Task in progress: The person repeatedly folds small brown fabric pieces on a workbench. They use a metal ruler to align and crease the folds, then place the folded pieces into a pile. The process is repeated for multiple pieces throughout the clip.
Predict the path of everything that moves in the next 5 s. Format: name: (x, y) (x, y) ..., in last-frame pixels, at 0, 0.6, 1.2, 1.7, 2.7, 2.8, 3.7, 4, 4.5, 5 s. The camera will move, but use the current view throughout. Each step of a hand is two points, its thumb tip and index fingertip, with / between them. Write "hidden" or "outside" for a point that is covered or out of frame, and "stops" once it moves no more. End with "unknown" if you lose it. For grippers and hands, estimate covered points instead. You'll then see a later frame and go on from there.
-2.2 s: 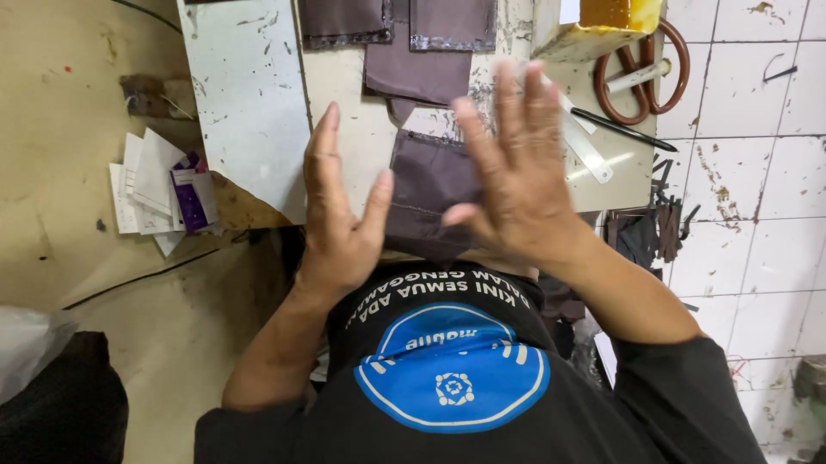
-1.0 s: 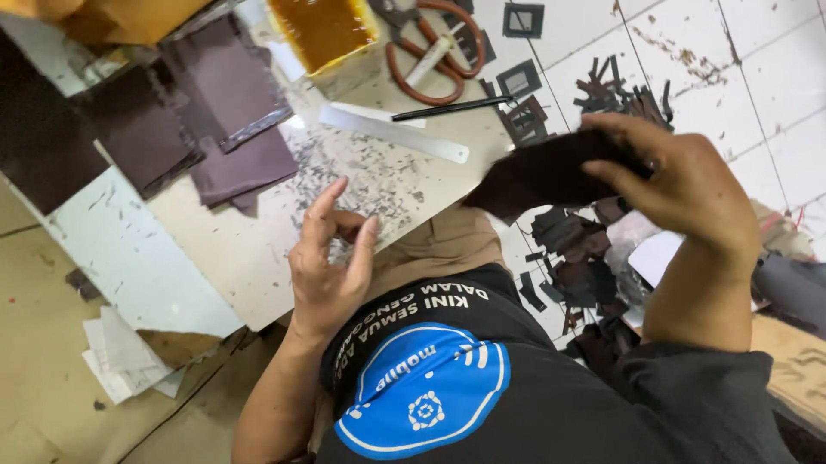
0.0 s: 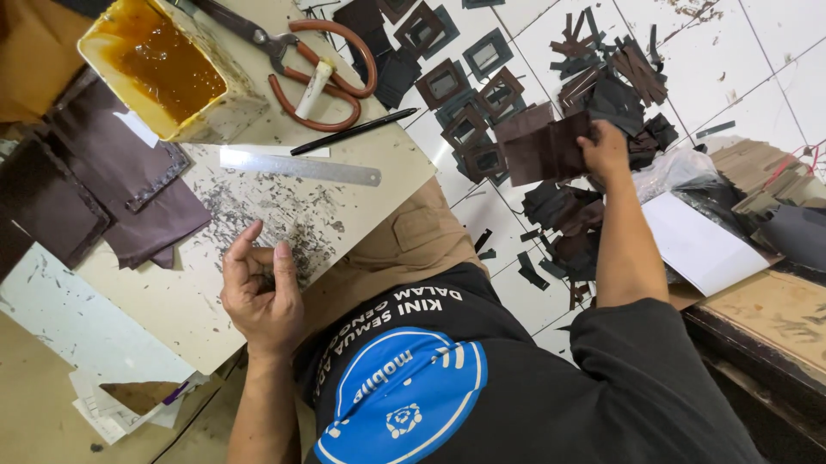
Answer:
brown assembled wallet piece: (545, 146) (501, 154) stops
metal ruler: (301, 166) (301, 166) (264, 167) (315, 138) (313, 176) (310, 177) (231, 214) (291, 198) (295, 184) (296, 182)
brown fabric lining with dark band: hidden hidden hidden hidden (238, 300) (241, 296) (241, 311) (241, 303) (197, 294) (205, 283)
brown fabric lining with dark band: outside outside outside outside (180, 316) (183, 312) (55, 370) (59, 347) stops
left hand: (281, 246)/(256, 224) (291, 255)/(282, 229) (235, 333)/(195, 294) outside (107, 278)/(112, 262) (100, 275)/(109, 259) (74, 325)/(39, 309) (240, 344)/(244, 335) (141, 288)/(161, 278) (164, 265)/(162, 284)
right hand: (576, 138)/(587, 123) (500, 125)/(497, 93) (228, 216)/(202, 193) (328, 195)/(309, 163) (338, 220)/(326, 183) (337, 219)/(326, 185) (270, 248)/(252, 213) (324, 215)/(312, 182) (332, 211)/(322, 173) (339, 202)/(331, 163)

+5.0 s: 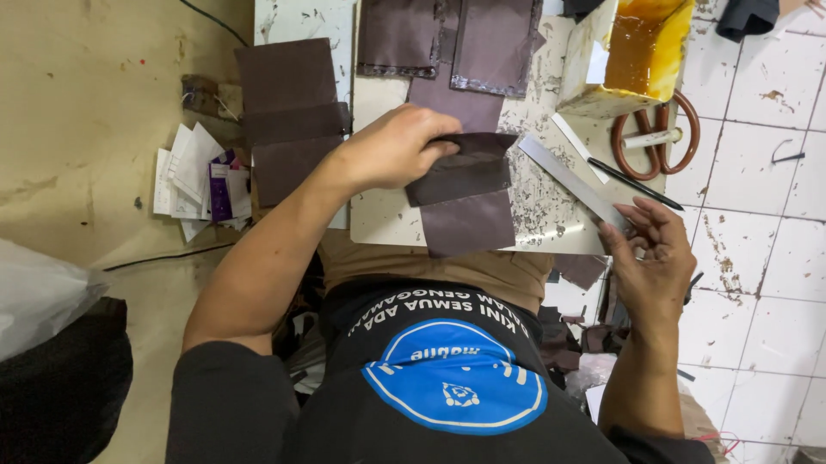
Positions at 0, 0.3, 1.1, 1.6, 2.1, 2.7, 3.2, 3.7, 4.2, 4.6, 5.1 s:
metal ruler: (574, 184) (579, 186) (589, 189) (570, 176) (554, 169) stops
brown fabric lining with dark band: (465, 189) (465, 189) (470, 186) (512, 191) (444, 182) (444, 180) (443, 170) stops
white glue applicator stick: (652, 138) (652, 138) (652, 138) (652, 138) (652, 138) (679, 114) (711, 85) (658, 35) (665, 38) (599, 169) (504, 168)
left hand: (453, 151)/(439, 162) (461, 159)/(466, 129) (497, 172)/(504, 181) (506, 190)/(538, 153) (409, 184)/(404, 181) (405, 193)/(397, 183) (398, 190)/(370, 154) (391, 201)/(384, 179) (385, 199)/(374, 180) (451, 230)/(453, 205) (464, 236)/(456, 212)
right hand: (603, 227)/(636, 201) (613, 226)/(651, 201) (628, 228)/(667, 204) (598, 212)/(625, 190) (584, 169)/(592, 152) (633, 153)/(636, 131) (720, 77)/(729, 71) (663, 34)/outside (677, 33)/outside (601, 172)/(604, 126) (505, 165)/(506, 134)

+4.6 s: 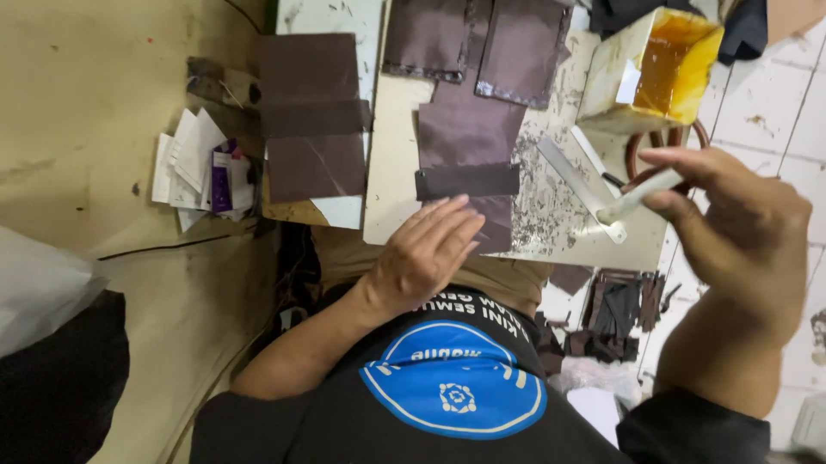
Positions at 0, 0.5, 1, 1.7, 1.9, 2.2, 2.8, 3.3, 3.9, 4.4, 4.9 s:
metal ruler: (580, 188) (580, 188) (580, 188) (580, 188) (580, 188) (580, 188) (580, 188) (580, 188) (568, 184) (578, 201) (473, 205)
white glue applicator stick: (639, 196) (534, 185) (553, 202) (443, 201) (435, 195) (441, 209) (706, 182) (660, 138) (649, 150) stops
left hand: (473, 242)/(480, 218) (486, 249)/(480, 224) (479, 247)/(477, 226) (410, 181)/(397, 155) (410, 181)/(396, 153) (411, 183)/(397, 151) (417, 177)/(408, 153) (416, 178)/(406, 152) (425, 190)/(415, 154) (428, 194)/(420, 156) (431, 211)/(421, 166)
right hand: (641, 199)/(648, 155) (535, 182)/(540, 151) (551, 206)/(553, 171) (448, 201)/(445, 172) (436, 195)/(431, 167) (442, 211)/(435, 183) (711, 186)/(726, 188) (664, 137)/(679, 149) (603, 239)/(609, 227) (596, 255)/(608, 236) (545, 209)/(550, 192)

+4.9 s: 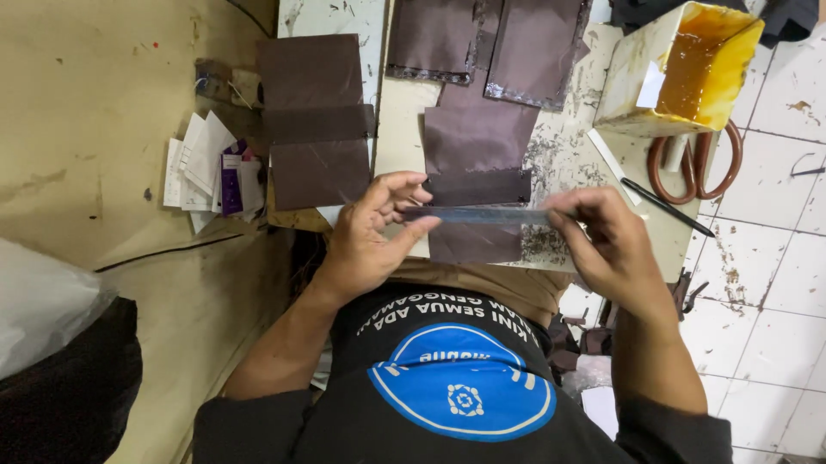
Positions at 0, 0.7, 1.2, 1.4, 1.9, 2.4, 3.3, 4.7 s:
metal ruler: (480, 215) (478, 187) (474, 190) stops
brown card-slot wallet panel: (434, 36) (434, 36) (434, 36) (434, 36) (434, 36) (434, 36) (442, 20) (484, 276)
left hand: (435, 224)/(424, 177) (420, 194)/(419, 181) (421, 190)/(423, 170) (421, 191)/(419, 166) (417, 191)/(416, 164) (419, 193)/(416, 164) outside (420, 269)/(415, 272)
right hand: (555, 221)/(561, 205) (531, 182)/(542, 166) (531, 183)/(543, 168) (530, 184)/(543, 168) (530, 183)/(544, 167) (531, 183)/(543, 167) (587, 190)/(600, 175) (540, 278)/(573, 252)

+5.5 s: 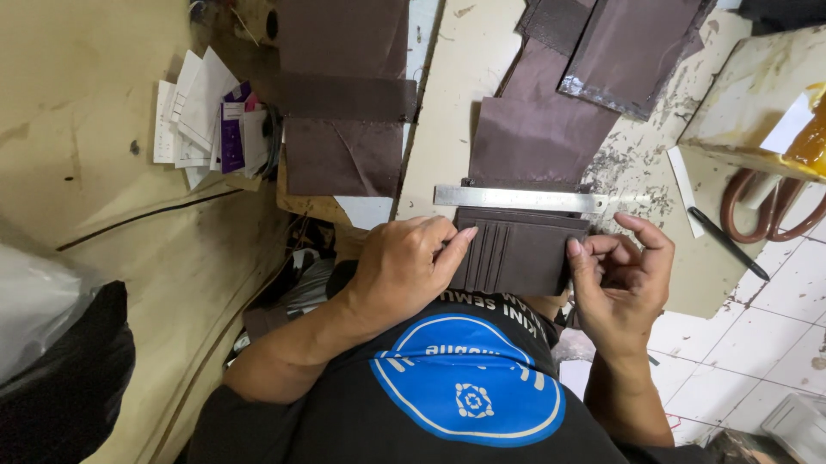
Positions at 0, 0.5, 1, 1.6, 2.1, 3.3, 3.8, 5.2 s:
left hand: (472, 234)/(445, 252) (470, 233)/(449, 240) (473, 234)/(452, 247) (471, 231)/(446, 250) (471, 233)/(446, 251) (462, 249)/(466, 225) (466, 242)/(468, 216) (465, 212)/(470, 210)
right hand: (575, 248)/(620, 223) (576, 242)/(624, 217) (574, 239)/(622, 213) (574, 236)/(620, 209) (572, 238)/(620, 211) (568, 237)/(617, 211) (565, 238)/(627, 216) (603, 224)/(654, 200)

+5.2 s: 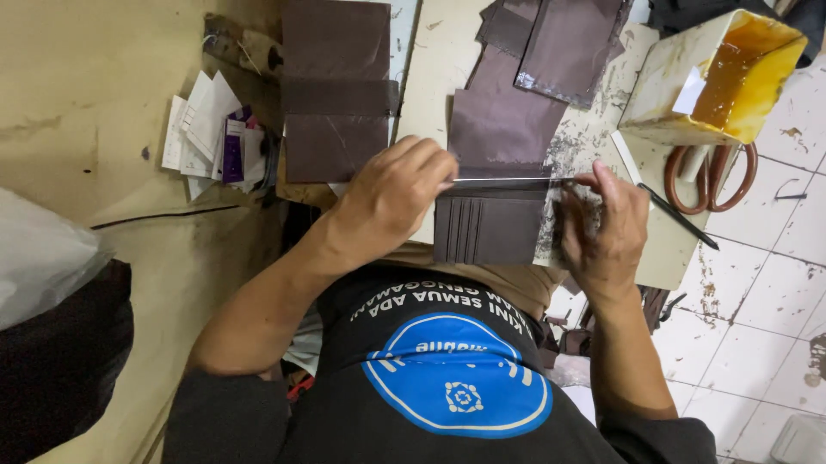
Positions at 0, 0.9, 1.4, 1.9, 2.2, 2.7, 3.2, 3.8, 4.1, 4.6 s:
metal ruler: (503, 179) (620, 203) (613, 189) stops
brown fabric lining with dark band: (499, 174) (499, 168) (508, 201) (496, 219) (486, 223) (493, 218) (494, 228) (494, 224) (460, 240) (489, 226)
left hand: (445, 183)/(449, 179) (511, 164)/(539, 141) (539, 177)/(562, 175) (486, 283)/(502, 274) (469, 258)/(468, 220) (471, 249)/(462, 213) (498, 199)/(525, 171) (509, 184)/(525, 150) (446, 155)/(441, 114) (506, 192)/(484, 118)
right hand: (566, 193)/(600, 157) (626, 233)/(672, 208) (587, 238)/(632, 216) (606, 223)/(654, 197) (504, 194)/(567, 110) (484, 145)/(548, 23) (526, 156)/(585, 85) (558, 208)/(609, 154) (427, 254)/(443, 174) (653, 180)/(590, 77)

